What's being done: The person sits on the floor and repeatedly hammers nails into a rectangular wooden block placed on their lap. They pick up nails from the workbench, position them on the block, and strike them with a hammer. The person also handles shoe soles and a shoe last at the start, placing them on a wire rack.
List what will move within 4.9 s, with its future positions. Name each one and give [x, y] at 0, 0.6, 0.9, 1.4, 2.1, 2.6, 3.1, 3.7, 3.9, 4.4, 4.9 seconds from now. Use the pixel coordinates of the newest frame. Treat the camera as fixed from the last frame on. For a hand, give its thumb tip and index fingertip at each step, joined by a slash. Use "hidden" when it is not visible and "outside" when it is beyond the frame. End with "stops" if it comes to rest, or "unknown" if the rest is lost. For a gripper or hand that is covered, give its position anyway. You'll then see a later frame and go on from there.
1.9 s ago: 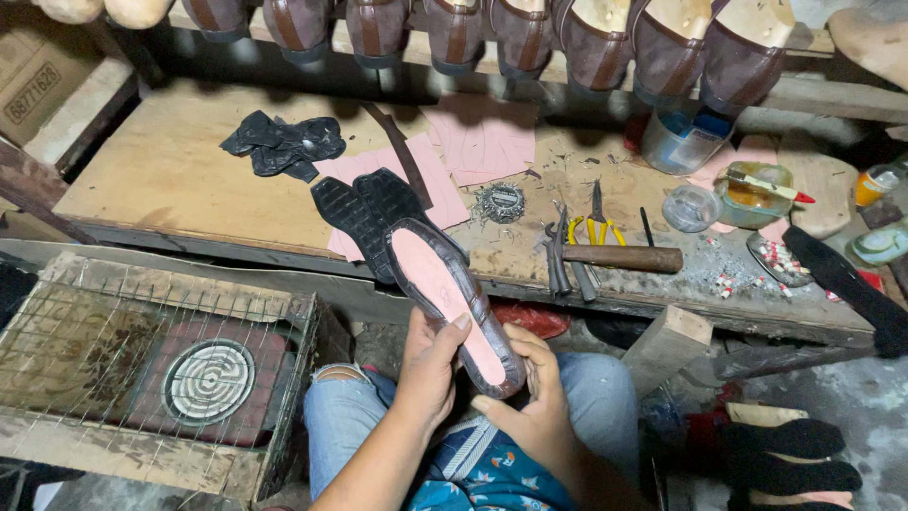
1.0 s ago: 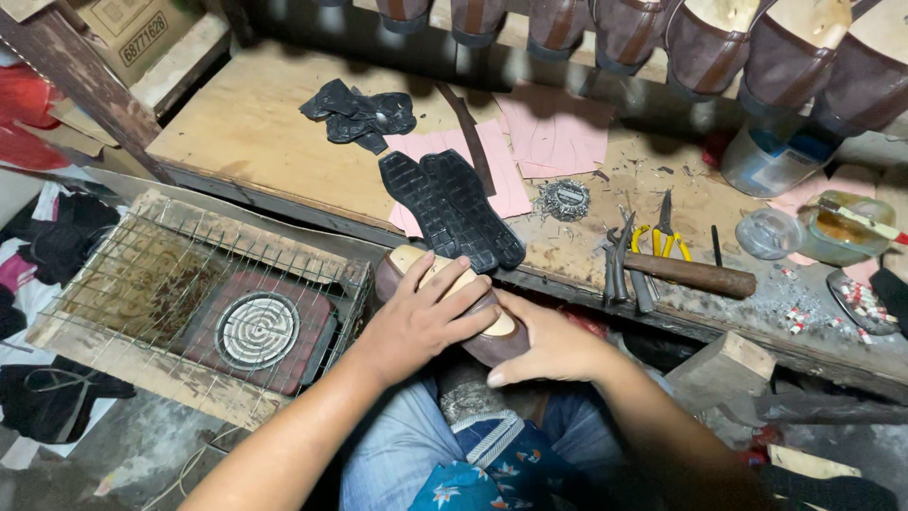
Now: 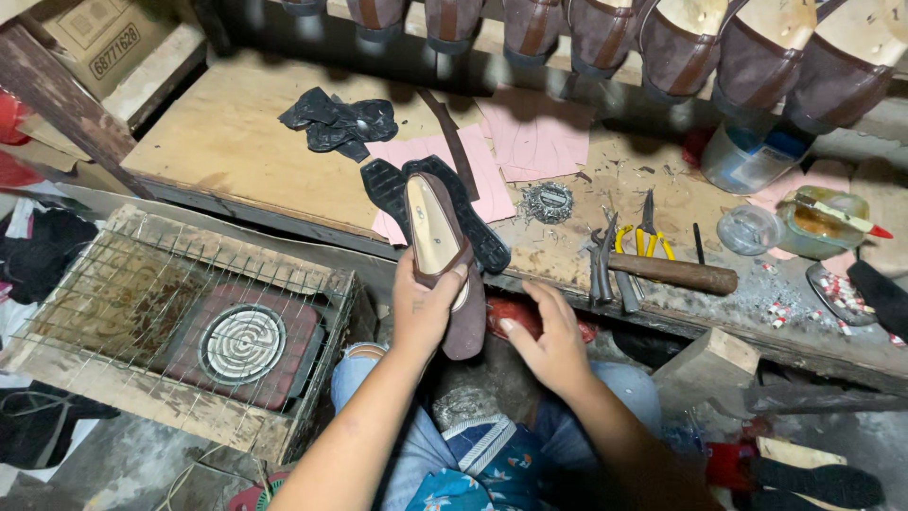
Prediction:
brown shoe on a wooden last: [445, 258] [457, 269] [460, 297] [454, 315] [209, 283] [181, 287] stops
black rubber sole: [480, 234] [480, 234] [480, 234] [480, 234] [480, 234] [480, 234] [480, 234] [428, 212] [438, 210] [444, 210] [464, 276]
left hand: [459, 270]/[436, 240] [455, 274]/[453, 242] [432, 273]/[498, 281] [429, 290]/[483, 311] [221, 244]/[183, 277] [194, 253]/[149, 297] [207, 256]/[154, 303] [392, 352]/[378, 336] [400, 341]/[388, 331] [459, 267]/[444, 231] [457, 271]/[457, 251]
right hand: [507, 325]/[527, 283] [540, 339]/[547, 323] [559, 270]/[527, 261] [531, 262]/[507, 249] [558, 366]/[561, 343] [545, 372]/[550, 348] [537, 373]/[539, 351] [495, 283]/[506, 259] [487, 260]/[510, 230] [482, 251]/[485, 234] [481, 356]/[483, 325]

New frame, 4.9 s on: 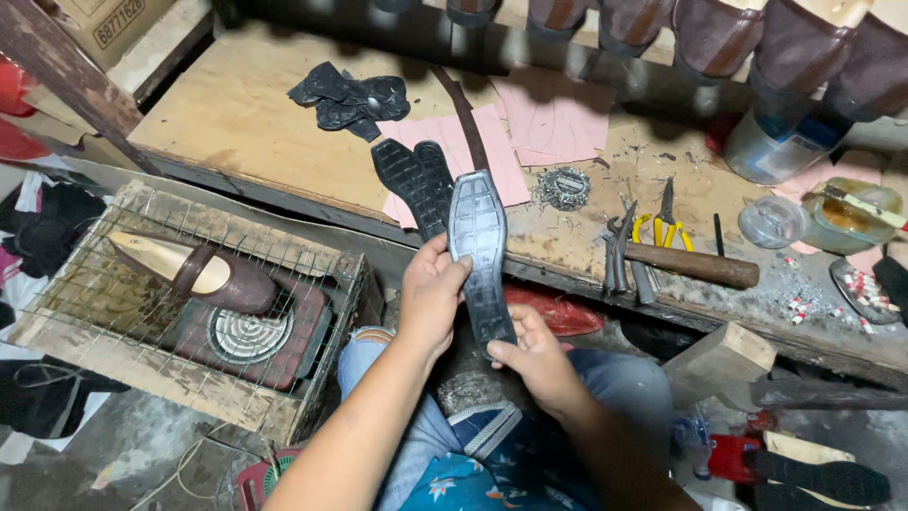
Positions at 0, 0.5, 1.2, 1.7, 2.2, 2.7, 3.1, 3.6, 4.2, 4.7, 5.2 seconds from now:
black rubber sole: [481, 265] [489, 274] [282, 287] [154, 314] [170, 317] [146, 307] [146, 307] [146, 307] [170, 310] [168, 316] [174, 320]
black rubber sole: [437, 173] [437, 173] [437, 173] [437, 173] [437, 173] [437, 173] [437, 173] [437, 173] [437, 173] [437, 173] [463, 209]
left hand: [470, 258]/[470, 237] [473, 270]/[471, 241] [295, 278]/[255, 273] [148, 295]/[121, 281] [168, 288]/[124, 298] [201, 225]/[145, 267] [185, 232]/[142, 272] [191, 226]/[143, 272] [254, 315]/[177, 309] [250, 312]/[180, 327] [430, 248]/[431, 246]
right hand: [491, 345]/[493, 314] [530, 340]/[489, 345] [498, 365]/[496, 329] [495, 369]/[491, 346] [495, 367]/[491, 349] [489, 372]/[489, 353] [489, 368]/[487, 351] [492, 373]/[492, 355] [475, 368]/[474, 349] [487, 366]/[486, 345] [477, 253]/[496, 237]

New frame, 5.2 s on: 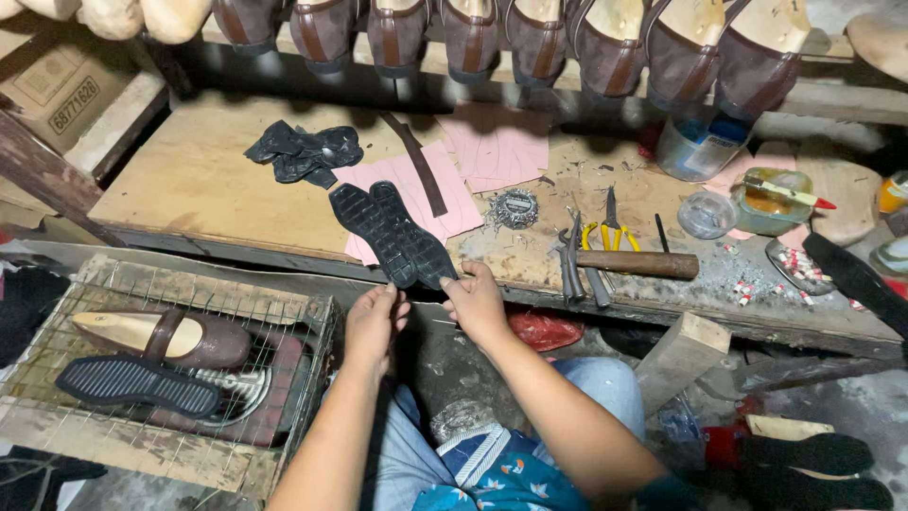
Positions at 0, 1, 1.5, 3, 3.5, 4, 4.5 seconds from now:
black rubber sole: [414, 237] [427, 226] stops
long rectangular wooden block: [680, 356] [680, 356] [680, 356] [484, 383] [560, 380] [501, 392] [497, 392]
left hand: [394, 279]/[395, 277] [385, 263]/[374, 258] [376, 348]/[373, 337] [462, 407]/[450, 377] [414, 382]/[412, 376] [349, 387]/[326, 387] [394, 387]/[343, 358]
right hand: [438, 277]/[457, 260] [442, 277]/[449, 258] [615, 324]/[625, 311] [479, 410]/[457, 319] [559, 417]/[556, 350] [489, 430]/[484, 361] [503, 226]/[495, 209]

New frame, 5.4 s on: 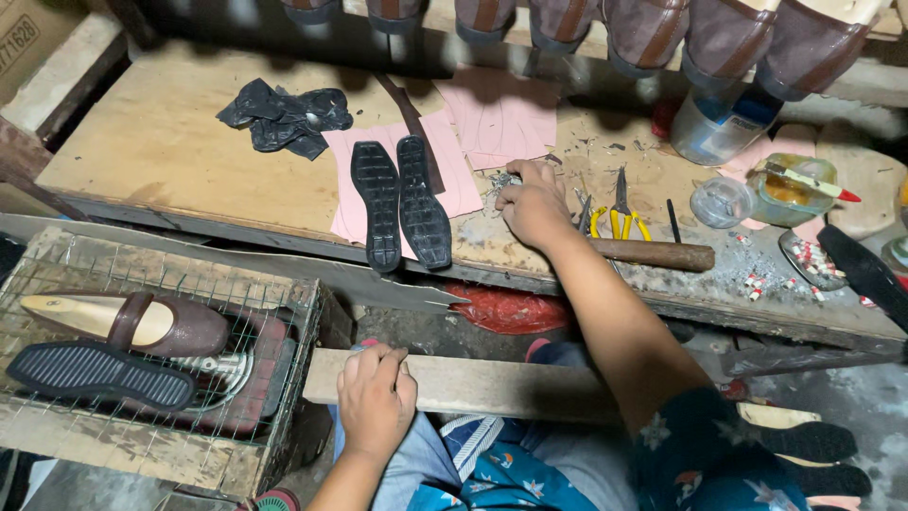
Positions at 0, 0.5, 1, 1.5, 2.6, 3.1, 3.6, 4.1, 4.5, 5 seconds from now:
round magnet covered in nails: [511, 186] [511, 184] [510, 184] [507, 184] [523, 184] [522, 184] [522, 184] [517, 188] [531, 189] [533, 191]
left hand: [404, 371]/[405, 353] [401, 370]/[403, 351] [400, 368]/[404, 350] [401, 368]/[405, 349] [400, 370]/[404, 348] [401, 369]/[406, 349] [400, 372]/[404, 348] [400, 369]/[405, 348] [401, 367]/[404, 348] [425, 333]/[419, 329]
right hand: [509, 211]/[499, 208] [515, 212]/[502, 208] [512, 216]/[496, 210] [497, 216]/[483, 205] [516, 207]/[512, 193] [505, 203]/[504, 191] [513, 201]/[511, 198] [507, 221]/[506, 217] [537, 225]/[531, 216] [548, 223]/[543, 217]

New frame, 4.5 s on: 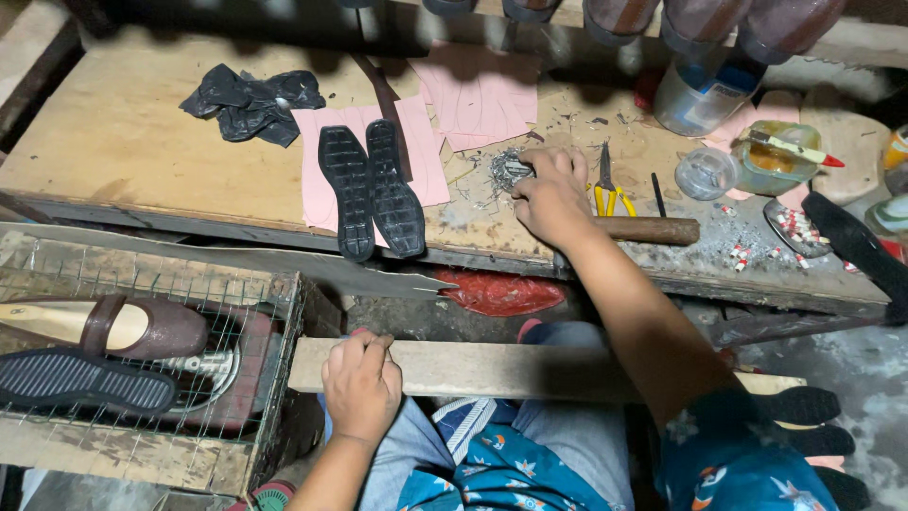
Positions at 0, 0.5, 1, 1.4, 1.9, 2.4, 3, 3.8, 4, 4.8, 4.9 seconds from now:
wooden-handled hammer: [631, 229] [631, 229] [631, 229] [631, 229] [631, 229] [631, 229] [623, 230] [505, 393] stops
left hand: [388, 358]/[390, 339] [411, 323]/[405, 318] [408, 323]/[404, 319] [410, 323]/[407, 322] [442, 353]/[435, 347] [453, 356]/[435, 347] [454, 358]/[437, 352] stops
right hand: [521, 206]/[514, 198] [532, 204]/[527, 198] [513, 214]/[507, 207] [487, 294]/[482, 286] [461, 358]/[454, 343] [475, 352]/[474, 332] [605, 244]/[622, 215] [509, 420]/[508, 363] [512, 414]/[517, 357] [513, 421]/[515, 362] [509, 424]/[513, 367]

